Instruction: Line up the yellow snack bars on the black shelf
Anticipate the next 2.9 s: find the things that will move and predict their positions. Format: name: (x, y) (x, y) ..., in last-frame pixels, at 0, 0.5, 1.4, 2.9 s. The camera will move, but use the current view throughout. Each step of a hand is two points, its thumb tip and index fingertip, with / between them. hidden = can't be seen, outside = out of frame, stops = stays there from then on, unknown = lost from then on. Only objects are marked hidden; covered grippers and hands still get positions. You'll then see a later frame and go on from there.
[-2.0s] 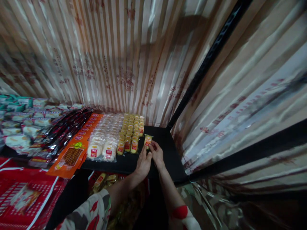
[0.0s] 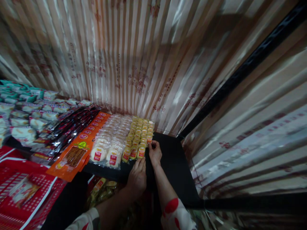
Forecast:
right hand: (149, 143)/(151, 143) (149, 143)/(151, 143) (151, 146)/(150, 144) (147, 143)/(146, 138)

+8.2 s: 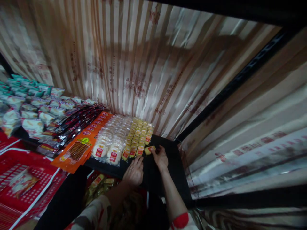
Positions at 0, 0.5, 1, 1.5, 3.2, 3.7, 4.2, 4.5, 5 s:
yellow snack bar with red label: (150, 150) (150, 150) (150, 142) stops
left hand: (141, 170)/(144, 163) (142, 170)/(145, 164) (141, 170)/(144, 164) (141, 170)/(144, 164) (101, 189)/(99, 183) unknown
right hand: (153, 148)/(157, 148) (151, 150)/(155, 147) (150, 144)/(151, 138) (149, 142)/(153, 137) (105, 191)/(101, 185) (104, 179)/(104, 174) (107, 183)/(107, 179) (113, 196)/(113, 192) (128, 202)/(126, 192)

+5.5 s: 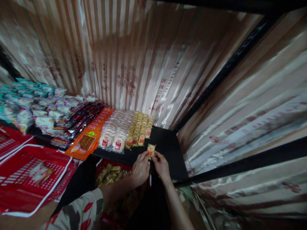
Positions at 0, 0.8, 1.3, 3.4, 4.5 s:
yellow snack bar with red label: (151, 151) (148, 136) (148, 135) (146, 138) (146, 138)
yellow snack bar with red label: hidden hidden hidden (117, 180) (133, 168)
left hand: (148, 162)/(152, 154) (152, 145)/(149, 140) (151, 145)/(150, 139) (112, 188)/(116, 180) (128, 177)/(128, 170)
right hand: (152, 155)/(152, 152) (150, 139)/(151, 136) (150, 138)/(150, 134) (122, 179)/(119, 178) (140, 169)/(142, 161)

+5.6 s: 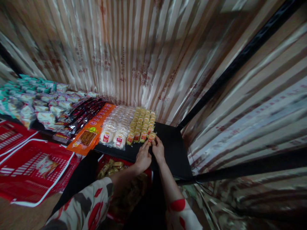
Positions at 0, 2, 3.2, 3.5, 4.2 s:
yellow snack bar with red label: hidden hidden (134, 170) (141, 158) (142, 140)
left hand: (148, 155)/(151, 143) (114, 201)/(113, 195) (129, 169)/(139, 159) (133, 162)/(136, 149) (138, 154)/(142, 145)

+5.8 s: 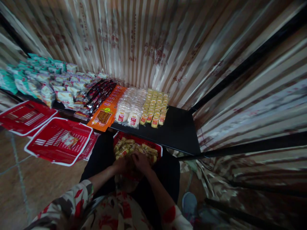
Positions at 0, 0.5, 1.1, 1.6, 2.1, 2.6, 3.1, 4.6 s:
yellow snack bar with red label: hidden hidden (135, 153) (142, 143) (154, 136) (153, 128) (149, 122) (150, 121)
left hand: (131, 168)/(130, 166) (129, 168)/(128, 167) (134, 147)/(133, 150) (139, 145)/(137, 140) (153, 142)/(149, 138) (147, 135)/(149, 129) (146, 134)/(149, 126) (149, 135)/(152, 123)
right hand: (134, 156)/(131, 155) (135, 167)/(130, 163) (137, 155)/(137, 152) (147, 146)/(148, 142) (154, 140)/(156, 136) (155, 132)/(155, 126) (152, 127)/(152, 126) (158, 129)/(155, 123)

